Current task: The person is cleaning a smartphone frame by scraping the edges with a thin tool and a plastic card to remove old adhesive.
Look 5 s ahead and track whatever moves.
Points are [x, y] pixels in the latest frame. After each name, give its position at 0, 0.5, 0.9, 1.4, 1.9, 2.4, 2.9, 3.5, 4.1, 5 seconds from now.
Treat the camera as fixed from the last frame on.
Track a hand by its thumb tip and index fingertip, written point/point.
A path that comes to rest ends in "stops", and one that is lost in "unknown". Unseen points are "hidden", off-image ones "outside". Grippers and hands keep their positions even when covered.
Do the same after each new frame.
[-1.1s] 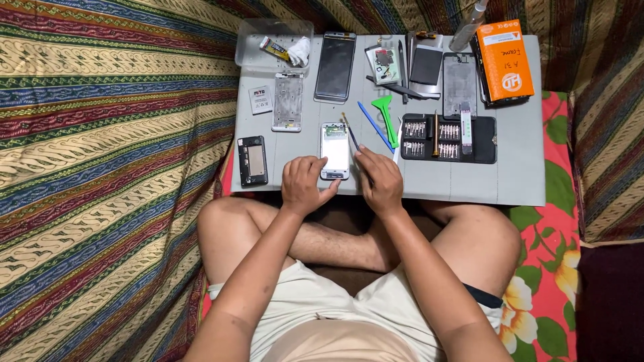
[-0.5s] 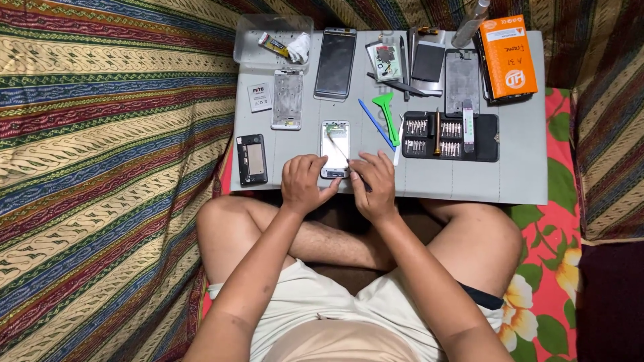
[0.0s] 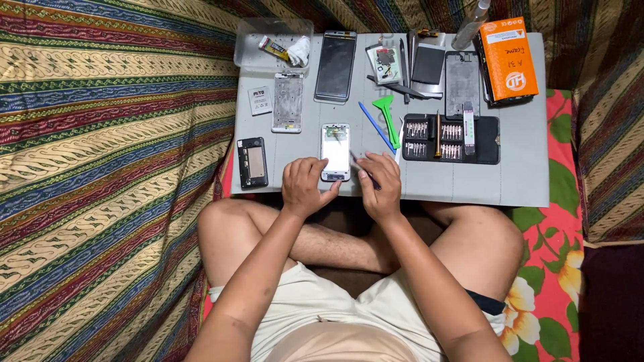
thin dark brush-like tool: [362, 170] [357, 167] [374, 159] [368, 159] [360, 153] [363, 159] [367, 183] [365, 128] stops
left hand: [341, 181]/[326, 160] [341, 180]/[326, 161] [341, 181]/[326, 161] [339, 179]/[327, 156] [341, 180]/[328, 157] [342, 179]/[329, 156] [341, 178]/[329, 155] [341, 178]/[329, 155] [348, 157]/[332, 141] [350, 157]/[334, 131]
right hand: [361, 169]/[356, 163] [370, 171]/[360, 168] [379, 164]/[372, 155] [369, 163]/[363, 149] [353, 153]/[354, 150] [358, 157]/[356, 157] [367, 176]/[361, 182] [357, 154]/[359, 129] [358, 147]/[359, 126] [360, 145]/[362, 127]

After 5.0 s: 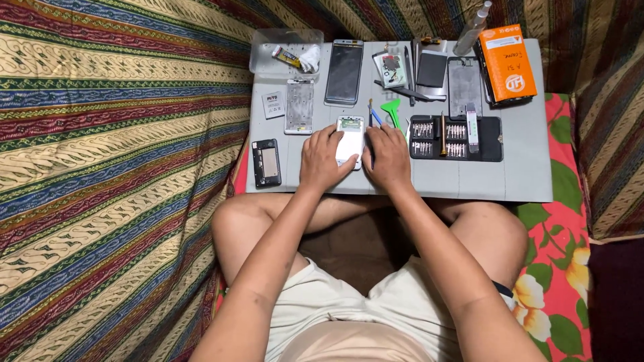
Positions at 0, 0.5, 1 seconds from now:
thin dark brush-like tool: [370, 130] [373, 144] [378, 147]

